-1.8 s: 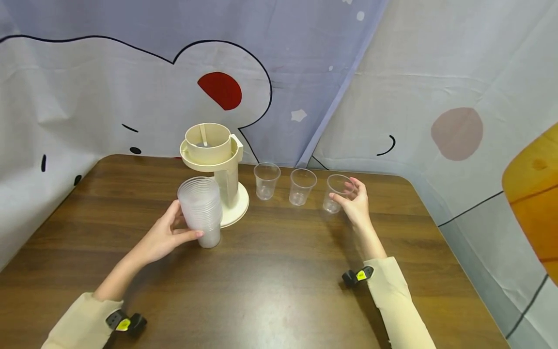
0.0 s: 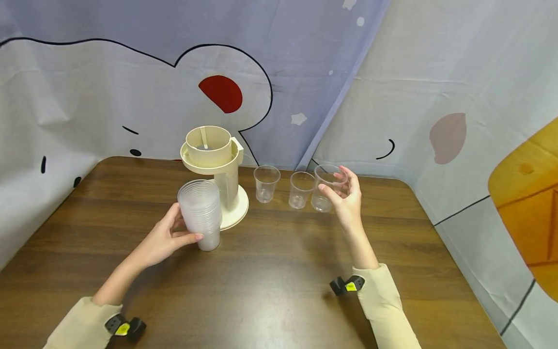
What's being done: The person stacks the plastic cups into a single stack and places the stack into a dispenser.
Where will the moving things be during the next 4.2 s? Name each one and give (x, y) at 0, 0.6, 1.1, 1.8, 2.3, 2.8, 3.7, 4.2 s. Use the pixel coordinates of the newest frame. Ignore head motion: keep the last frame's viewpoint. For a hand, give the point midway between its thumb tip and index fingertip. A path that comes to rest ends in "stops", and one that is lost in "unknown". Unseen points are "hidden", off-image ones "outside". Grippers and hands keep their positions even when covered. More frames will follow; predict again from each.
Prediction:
clear plastic cup: (325, 188) (314, 184) (304, 180) (284, 180) (267, 178) (255, 175) (239, 171) (231, 168)
right hand: (329, 176) (316, 170) (307, 168) (286, 171) (269, 169) (258, 166) (244, 161) (236, 159)

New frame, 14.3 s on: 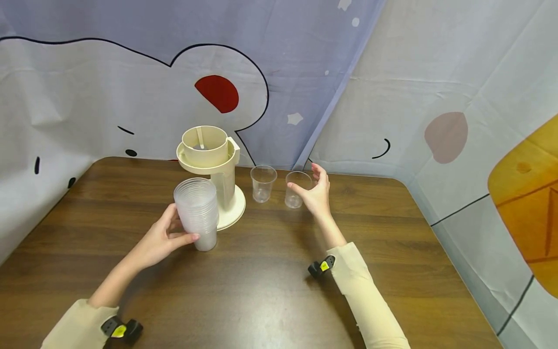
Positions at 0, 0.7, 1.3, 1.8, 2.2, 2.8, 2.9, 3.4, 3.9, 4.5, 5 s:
clear plastic cup: (296, 190) (296, 189) (296, 190) (297, 190) (294, 190) (289, 190) (287, 188) (279, 186) (271, 183) (264, 181) (259, 176)
right hand: (300, 174) (300, 181) (298, 183) (297, 184) (294, 182) (289, 180) (287, 179) (279, 177) (271, 173) (264, 171) (259, 166)

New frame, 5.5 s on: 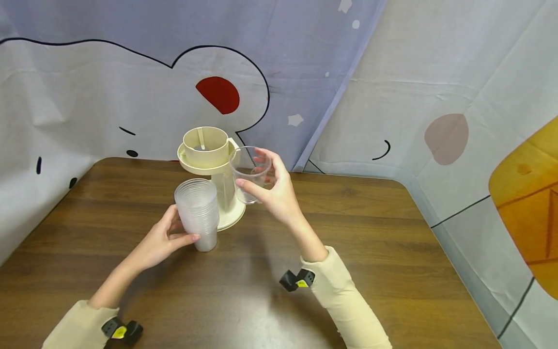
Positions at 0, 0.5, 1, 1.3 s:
clear plastic cup: (250, 174) (237, 173) (227, 165) (221, 162)
right hand: (248, 165) (235, 163) (230, 156) (225, 156)

